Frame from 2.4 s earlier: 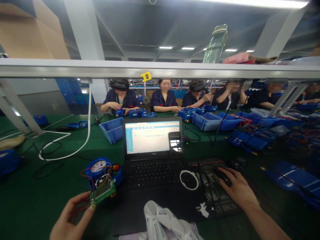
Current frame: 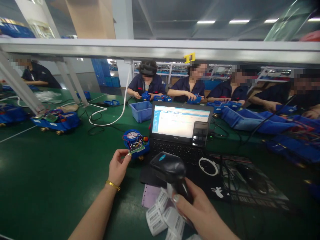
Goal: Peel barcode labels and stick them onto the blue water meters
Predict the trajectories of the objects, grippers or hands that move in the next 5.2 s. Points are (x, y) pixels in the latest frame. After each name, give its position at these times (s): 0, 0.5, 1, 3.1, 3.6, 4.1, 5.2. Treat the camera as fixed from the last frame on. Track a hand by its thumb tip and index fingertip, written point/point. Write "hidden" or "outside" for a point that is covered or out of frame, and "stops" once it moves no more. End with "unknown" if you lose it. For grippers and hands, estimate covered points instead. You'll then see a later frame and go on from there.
black handheld barcode scanner: (173, 173) (189, 162) (283, 177) hidden hidden hidden hidden
black computer mouse: (254, 179) (254, 179) (254, 179) (244, 170) stops
right hand: (178, 197)/(172, 188) (191, 177)/(188, 167) (280, 181)/(292, 181) (242, 175)/(241, 167) stops

